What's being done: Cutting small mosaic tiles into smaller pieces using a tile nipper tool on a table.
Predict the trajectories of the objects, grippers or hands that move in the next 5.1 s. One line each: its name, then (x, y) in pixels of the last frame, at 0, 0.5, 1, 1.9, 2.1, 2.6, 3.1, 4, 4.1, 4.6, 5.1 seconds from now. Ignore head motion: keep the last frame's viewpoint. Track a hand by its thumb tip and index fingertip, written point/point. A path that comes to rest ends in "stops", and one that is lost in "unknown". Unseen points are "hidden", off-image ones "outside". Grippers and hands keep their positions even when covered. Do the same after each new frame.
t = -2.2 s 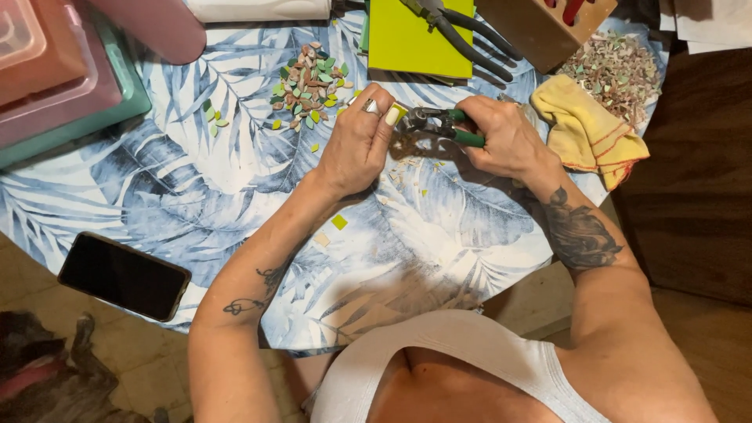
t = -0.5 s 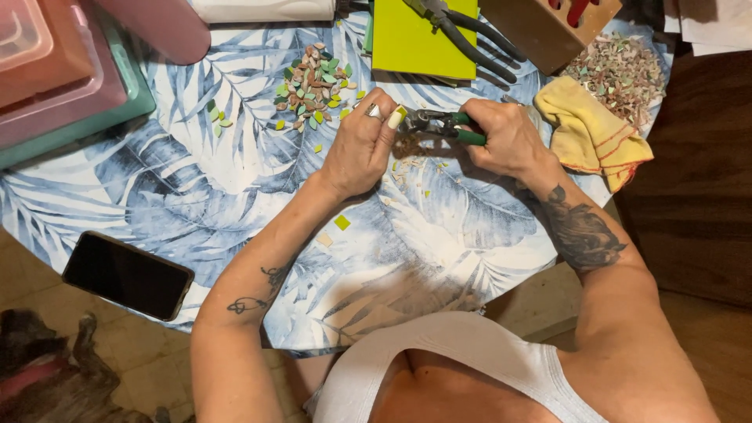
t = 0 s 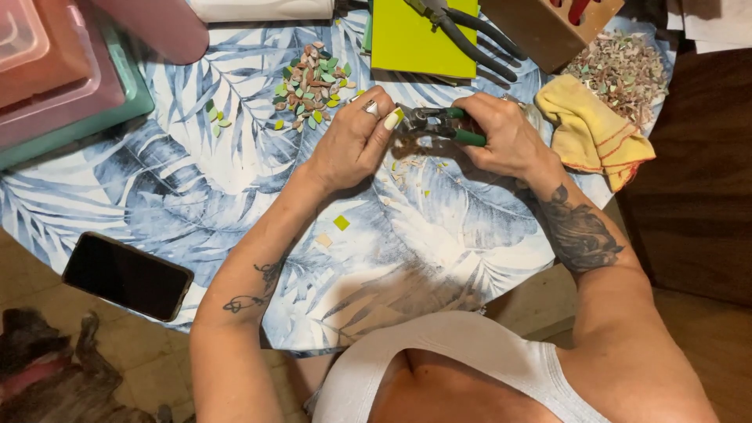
left hand: (394, 116)/(390, 129) (394, 119)/(391, 127) (392, 114)/(392, 128) (392, 119)/(389, 129) (393, 121)/(390, 132) (391, 122)/(389, 135) (393, 114)/(395, 125) (393, 100)/(394, 99) stops
right hand: (454, 136)/(453, 113) (457, 132)/(456, 119) (462, 129)/(465, 122) (459, 138)/(453, 113) (458, 133)/(456, 114) (461, 130)/(464, 123) (463, 136)/(458, 110) (466, 133)/(459, 114) (466, 134)/(458, 117) (463, 137)/(454, 114) (472, 135)/(460, 119)

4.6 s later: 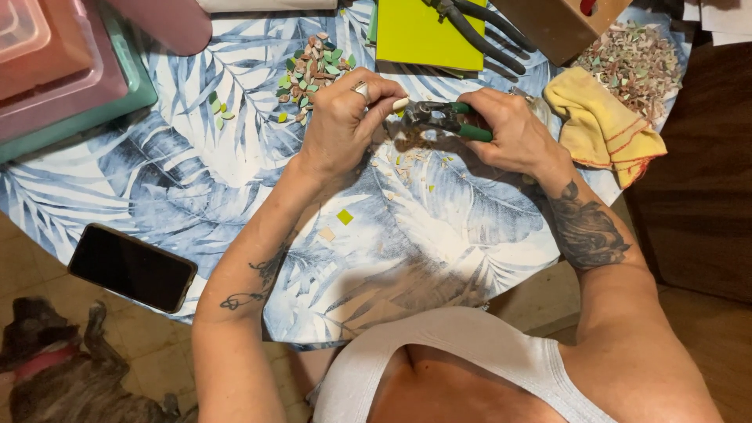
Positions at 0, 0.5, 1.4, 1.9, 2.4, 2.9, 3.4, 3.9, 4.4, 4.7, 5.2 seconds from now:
left hand: (396, 97)/(400, 93) (396, 96)/(397, 95) (394, 106)/(391, 117) (390, 106)/(391, 116) (394, 107)/(387, 119) (392, 106)/(389, 115) (394, 110)/(388, 128) (391, 112)/(389, 121) (389, 108)/(386, 118) (391, 112)/(387, 115) (392, 104)/(386, 119)
right hand: (469, 131)/(460, 108) (478, 130)/(466, 114) (472, 129)/(466, 120) (475, 130)/(469, 123) (468, 126)/(459, 109) (471, 128)/(461, 111) (474, 130)/(463, 116) (470, 128)/(466, 122) (472, 134)/(456, 109) (467, 130)/(455, 112) (472, 131)/(462, 116)

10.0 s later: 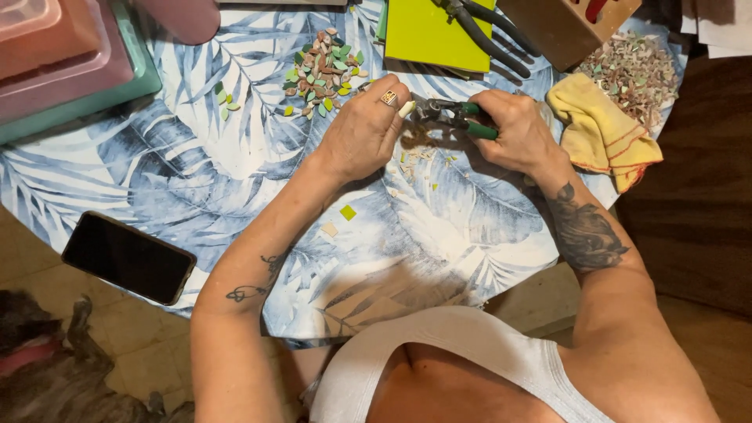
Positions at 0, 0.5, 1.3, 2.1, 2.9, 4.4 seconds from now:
green-handled tile nipper: (457, 115) (457, 113) (460, 116) (458, 116) (463, 99) (460, 102)
left hand: (404, 110)/(401, 112) (404, 110)/(401, 111) (413, 111)/(402, 117) (412, 114)/(400, 112) (405, 102)/(406, 111) (366, 92)/(348, 82)
right hand: (481, 125)/(472, 114) (480, 128)/(470, 106) (488, 123)/(484, 122) (480, 124)/(470, 111) (482, 121)/(479, 105) (474, 121)/(473, 102)

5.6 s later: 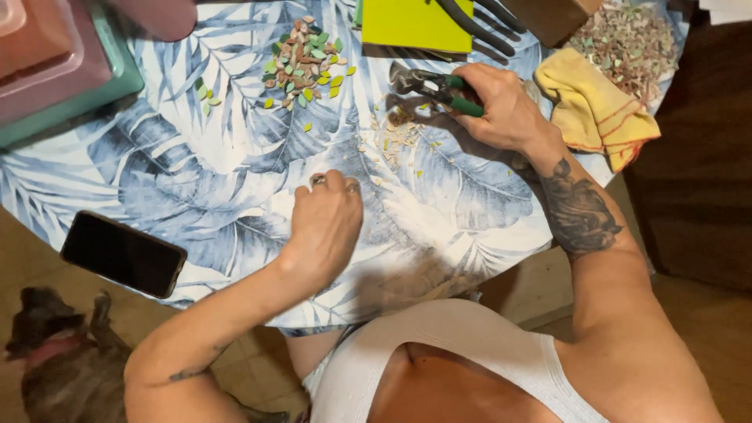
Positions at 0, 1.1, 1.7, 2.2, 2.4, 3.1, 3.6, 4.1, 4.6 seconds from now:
green-handled tile nipper: (438, 90) (448, 76) (443, 83) (440, 88) (442, 88) (443, 93) stops
small lime green tile piece: hidden (392, 61) (388, 67) (392, 71) (394, 72) (393, 78) stops
left hand: (340, 208)/(338, 190) (392, 74)/(394, 47) (387, 75)/(383, 54) (387, 75)/(387, 63) (387, 75)/(390, 63) (385, 81)/(382, 90) (387, 82)/(381, 97) (383, 85)/(377, 98) (378, 90)/(378, 92)
right hand: (455, 110)/(453, 86) (458, 100)/(456, 78) (455, 106)/(454, 79) (456, 109)/(452, 78) (464, 109)/(458, 81) (464, 109)/(459, 94) (466, 110)/(459, 93) (467, 112)/(463, 103) (460, 114)/(453, 94)

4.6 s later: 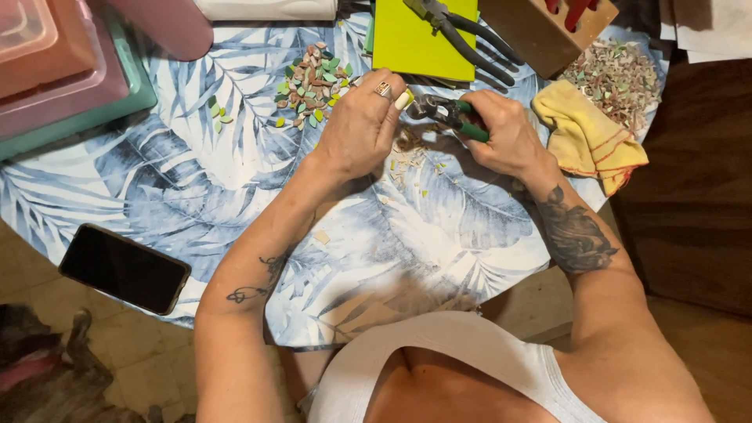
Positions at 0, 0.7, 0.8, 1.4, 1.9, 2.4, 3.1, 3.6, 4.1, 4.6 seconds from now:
small lime green tile piece: (409, 95) (412, 96) (411, 96) (412, 98) (410, 100) (407, 107) (408, 110) (405, 114) stops
left hand: (396, 104)/(395, 106) (405, 99)/(400, 105) (403, 98)/(400, 101) (402, 101)/(398, 107) (397, 102)/(394, 117) (390, 111)/(387, 115) (393, 114)/(387, 116) (388, 120)/(383, 116) (391, 118)/(382, 119) (397, 118)/(381, 123)

